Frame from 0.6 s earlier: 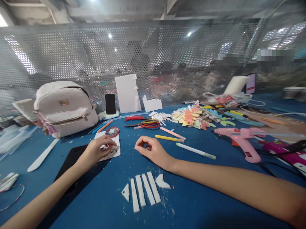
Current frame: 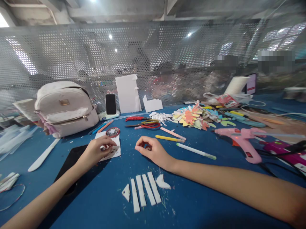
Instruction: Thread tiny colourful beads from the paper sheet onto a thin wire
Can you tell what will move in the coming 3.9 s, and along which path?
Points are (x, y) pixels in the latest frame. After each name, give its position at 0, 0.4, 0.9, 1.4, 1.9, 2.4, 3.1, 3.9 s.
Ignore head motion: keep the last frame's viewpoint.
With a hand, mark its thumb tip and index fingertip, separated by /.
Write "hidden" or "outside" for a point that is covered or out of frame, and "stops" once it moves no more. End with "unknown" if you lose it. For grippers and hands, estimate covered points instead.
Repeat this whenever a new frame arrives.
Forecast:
left hand: (114, 145)/(116, 147) (114, 146)/(116, 148) (113, 145)/(116, 146) (113, 144)/(115, 146) (113, 144)/(114, 147) (122, 149)/(122, 147) (126, 159)/(128, 153) (126, 161)/(128, 155)
right hand: (136, 147)/(138, 150) (135, 147)/(137, 149) (135, 147)/(138, 150) (135, 147)/(138, 150) (136, 147)/(138, 150) (135, 148)/(137, 151) (137, 155)/(139, 158) (135, 155)/(138, 158)

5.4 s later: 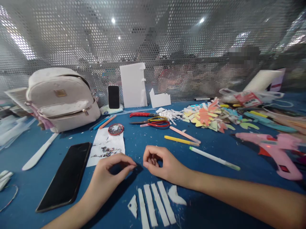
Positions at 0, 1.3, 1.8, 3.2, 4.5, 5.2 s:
thin beading wire: (142, 165) (142, 169) (143, 164) (142, 169) (140, 169) (141, 174)
left hand: (133, 164)/(135, 167) (135, 166)/(136, 167) (138, 165)/(138, 165) (139, 169)/(140, 171) (138, 165)/(134, 174) (141, 167)/(133, 180)
right hand: (145, 164)/(147, 166) (147, 169)/(151, 173) (147, 163)/(149, 166) (146, 169)/(147, 173) (141, 170)/(144, 172) (142, 175)/(142, 176)

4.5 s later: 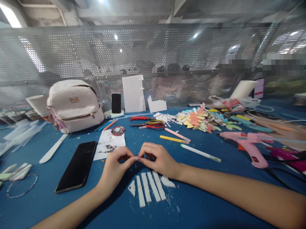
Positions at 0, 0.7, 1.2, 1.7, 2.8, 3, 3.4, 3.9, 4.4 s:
thin beading wire: (138, 158) (139, 162) (142, 151) (142, 151) (139, 160) (138, 158) (139, 155) (139, 153) (139, 159)
left hand: (137, 156)/(134, 163) (139, 157)/(133, 167) (141, 162)/(138, 172) (144, 167)/(142, 177) (137, 156)/(136, 167) (136, 155)/(134, 166) (139, 156)/(137, 169) (139, 156)/(138, 167) (137, 155)/(137, 164)
right hand: (139, 159)/(141, 161) (140, 163)/(140, 163) (141, 149)/(143, 149) (142, 148)/(144, 148) (137, 162)/(138, 160) (137, 160)/(141, 159) (139, 151)/(141, 152) (139, 150)/(141, 151) (137, 163)/(135, 157)

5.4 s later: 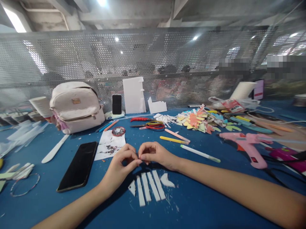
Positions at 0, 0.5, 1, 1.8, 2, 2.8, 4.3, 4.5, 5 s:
thin beading wire: (141, 160) (141, 153) (142, 152) (140, 157) stops
left hand: (140, 159)/(138, 166) (140, 159)/(140, 163) (140, 157)/(139, 156) (141, 160)/(140, 159) (141, 159)/(140, 160) (141, 157)/(139, 160) (140, 157)/(138, 160) (139, 157)/(139, 159) (139, 157)/(138, 158)
right hand: (140, 157)/(141, 157) (141, 149)/(142, 151) (142, 147)/(144, 148) (140, 157)/(141, 156) stops

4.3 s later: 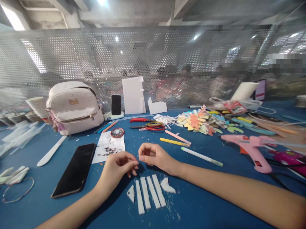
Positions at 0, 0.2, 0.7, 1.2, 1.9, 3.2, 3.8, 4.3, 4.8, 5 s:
thin beading wire: (139, 160) (139, 159) (139, 160) (140, 162) (140, 162) (139, 164) (146, 138) (138, 161) stops
left hand: (139, 161)/(137, 164) (138, 161)/(138, 162) (138, 160)/(137, 161) (139, 163)/(139, 165) (138, 163)/(139, 166) (139, 161)/(135, 168) (143, 169)/(139, 177) (139, 161)/(135, 168) (115, 144)/(113, 146) (101, 149)/(99, 152)
right hand: (138, 159)/(141, 158) (139, 157)/(142, 158) (139, 160)/(142, 159) (140, 160)/(142, 161) (140, 161)/(142, 161) (138, 163)/(141, 162) (148, 136)/(149, 141) (137, 160)/(138, 161) stops

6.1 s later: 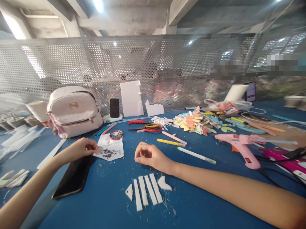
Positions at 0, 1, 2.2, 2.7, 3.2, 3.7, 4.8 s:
thin beading wire: (135, 160) (135, 163) (134, 171) stops
left hand: (96, 152)/(96, 155) (128, 166)/(130, 160) (128, 170)/(131, 162) (130, 172)/(132, 165) (130, 171)/(131, 164) (130, 172)/(130, 164) (132, 170)/(130, 164)
right hand: (135, 160)/(137, 160) (137, 162)/(139, 163) (135, 170)/(137, 170) (135, 170)/(137, 171) stops

